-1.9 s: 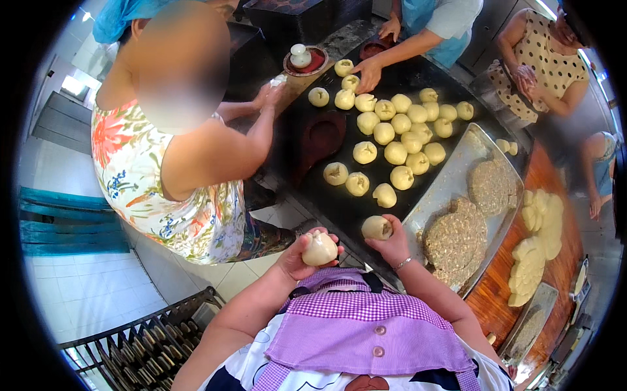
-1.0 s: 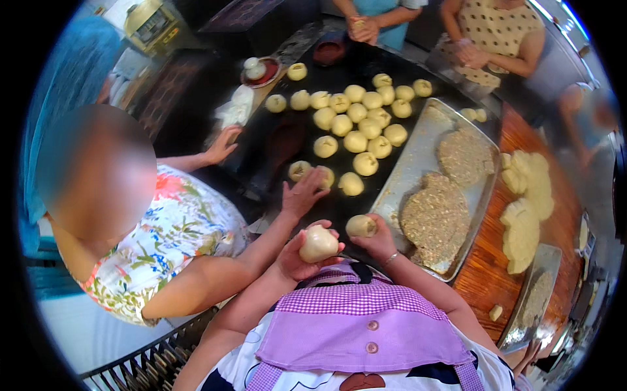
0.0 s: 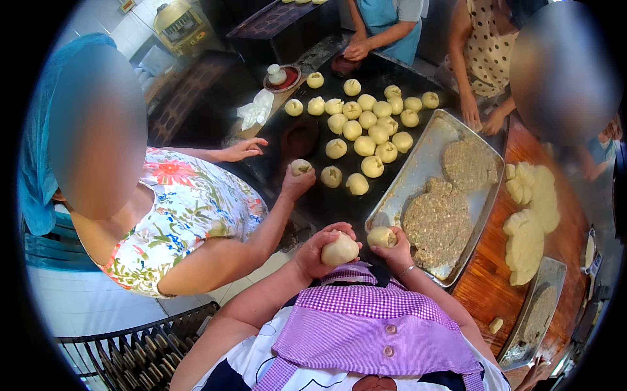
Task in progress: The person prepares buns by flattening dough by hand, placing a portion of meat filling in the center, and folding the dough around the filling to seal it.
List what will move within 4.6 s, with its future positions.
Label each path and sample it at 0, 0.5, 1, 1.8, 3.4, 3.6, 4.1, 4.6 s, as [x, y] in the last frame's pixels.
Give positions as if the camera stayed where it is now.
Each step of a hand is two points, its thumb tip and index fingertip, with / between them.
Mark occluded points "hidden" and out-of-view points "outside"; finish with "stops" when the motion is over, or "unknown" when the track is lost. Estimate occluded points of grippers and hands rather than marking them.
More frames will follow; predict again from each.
filled dough bun: [339, 249] [319, 240] [306, 246] [305, 178] stops
filled dough bun: [381, 238] [372, 230] [342, 214] [341, 201] [329, 196] stops
strip of cut dough pieces: hidden hidden hidden hidden [516, 276] [506, 279] [506, 279] [498, 310]
small clump of dough pieces: hidden hidden hidden hidden [513, 259] [513, 259] [514, 265] [502, 300]
left hand: [334, 234]/[346, 234] [311, 224]/[318, 225] [299, 229]/[307, 228] [330, 186]/[331, 184] [453, 296]/[461, 291] [485, 277]/[493, 263] [512, 259]/[512, 240] [495, 297]/[500, 284]
right hand: [372, 248]/[385, 230] [363, 239]/[375, 222] [334, 227]/[345, 205] [388, 266]/[393, 251] [523, 272]/[518, 271] [526, 273]/[523, 271] [522, 265]/[517, 262] [506, 285]/[502, 280]

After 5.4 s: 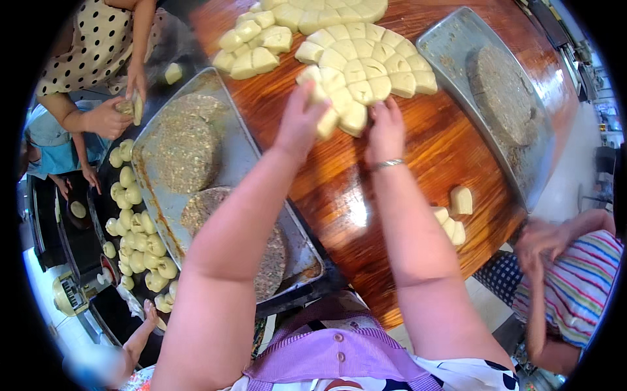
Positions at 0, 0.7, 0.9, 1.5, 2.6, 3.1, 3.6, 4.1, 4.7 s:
large clump of dough pieces: [331, 106] [399, 224] [387, 228] [402, 216] stops
piece of dough: hidden [360, 98] [360, 98] [334, 162] [380, 262] [383, 267] [385, 271] [381, 268] [380, 273]
left hand: [319, 100]/[308, 82] [400, 245]/[383, 203] [373, 241]/[368, 214] [304, 303]/[291, 281] [260, 322]/[261, 315] [272, 333]/[274, 327] [269, 335]/[272, 329] [266, 332]/[268, 326] [273, 332]/[275, 325]
right hand: [378, 101]/[385, 98] [406, 170]/[411, 163] [372, 126]/[401, 117] [334, 173]/[341, 147] [357, 277]/[359, 247] [351, 269]/[352, 239] [349, 288]/[356, 259] [359, 296]/[375, 265] [371, 291]/[383, 269]

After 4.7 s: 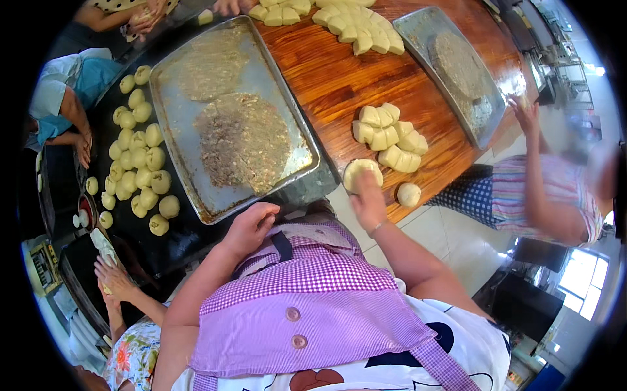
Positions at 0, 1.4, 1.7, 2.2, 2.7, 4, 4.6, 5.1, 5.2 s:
piece of dough: [362, 176] [214, 242] [215, 238] [212, 252] [211, 248] [202, 203] [213, 180] [221, 177] [225, 175]
portion of meat filling: hidden hidden [222, 170] [213, 177] [206, 182] [203, 198] [214, 175] [228, 180] [233, 179]
left hand: [274, 218]/[276, 209] [189, 235]/[211, 217] [191, 232]/[212, 214] [190, 248]/[204, 231] [191, 243]/[205, 226] [181, 185]/[199, 168] [206, 172]/[212, 159] [217, 170]/[216, 157] [222, 169]/[220, 157]
right hand: [355, 195]/[364, 173] [290, 171]/[296, 149] [227, 175]/[213, 157] [219, 178]/[214, 167] [215, 195]/[198, 182] [208, 210]/[186, 178] [219, 152]/[208, 149] [224, 161]/[216, 153] [228, 162]/[222, 152]

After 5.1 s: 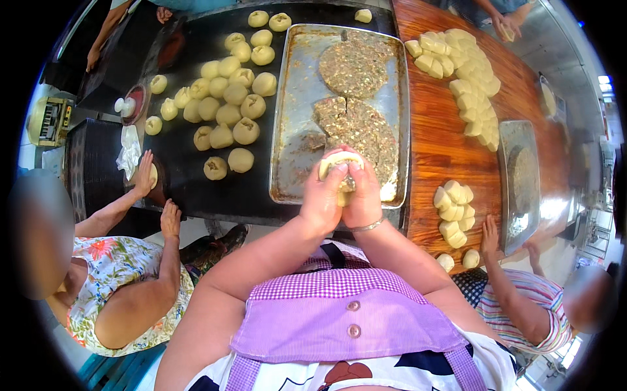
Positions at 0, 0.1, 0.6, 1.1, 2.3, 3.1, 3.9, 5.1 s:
piece of dough: [341, 173] [343, 173] [351, 173] [351, 159] [355, 161] [328, 165] [327, 167] [336, 201]
portion of meat filling: [345, 179] [347, 180] [349, 174] hidden [348, 166] [333, 164] hidden hidden
left hand: [342, 165]/[343, 152] [344, 166]/[344, 153] [359, 174]/[354, 157] [355, 156]/[351, 142] [340, 152]/[340, 139] [324, 151]/[329, 137] [313, 161]/[323, 145] [356, 222]/[359, 184]
right hand: [356, 162]/[345, 149] [356, 164]/[349, 151] [364, 167]/[357, 156] [369, 155]/[358, 144] [355, 156]/[355, 143] [346, 155]/[339, 142] [332, 164]/[329, 148] [356, 177]/[323, 175]

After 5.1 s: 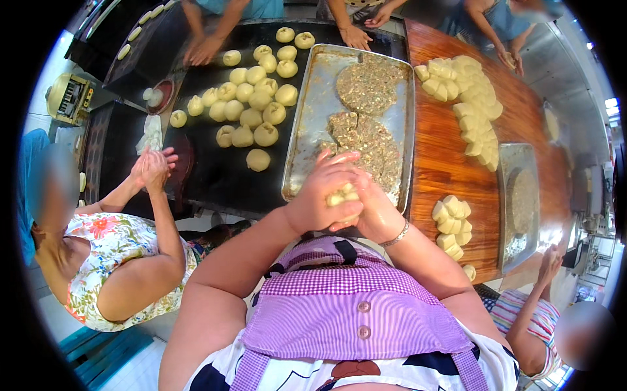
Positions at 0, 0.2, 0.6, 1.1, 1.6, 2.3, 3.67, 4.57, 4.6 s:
piece of dough: [342, 195] [348, 184] [352, 202] [350, 212] [297, 211] hidden [222, 143] stops
piece of dough: [440, 212] [440, 212] [440, 212] [440, 212] [440, 212] [443, 211] [424, 240] [419, 235] [419, 235]
left hand: [358, 214]/[364, 181] [362, 203]/[358, 170] [363, 214]/[359, 178] [354, 220]/[355, 182] [281, 193]/[297, 189] [215, 125]/[208, 123] [315, 211]/[321, 199] [323, 227]/[329, 219] [323, 228]/[329, 220]
right hand: [361, 172]/[333, 171] [370, 169]/[344, 161] [373, 159]/[329, 163] [366, 157]/[318, 170] [340, 171]/[328, 165] [428, 218]/[437, 205] [407, 249]/[435, 235] [409, 229]/[424, 213] [408, 227]/[422, 210]

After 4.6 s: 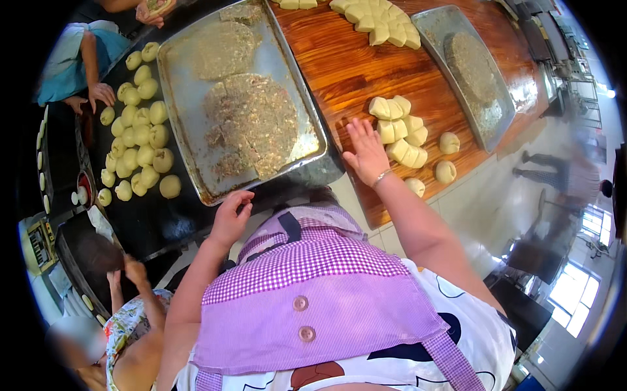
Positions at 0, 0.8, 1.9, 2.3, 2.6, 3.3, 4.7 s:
piece of dough: [361, 159] hidden [368, 152] [363, 155] [372, 154] [363, 158] [194, 226]
left hand: [250, 207]/[251, 196] [251, 213]/[253, 202] [365, 161]/[360, 138] [345, 132]/[349, 130] [333, 144]/[337, 130] [286, 178]/[291, 159] [186, 212]/[203, 195]
right hand: [344, 157]/[350, 131] [344, 149]/[350, 126] [373, 161]/[381, 150] [349, 157]/[360, 136] [342, 145]/[355, 123] [368, 165]/[382, 161] [215, 154]/[195, 128]

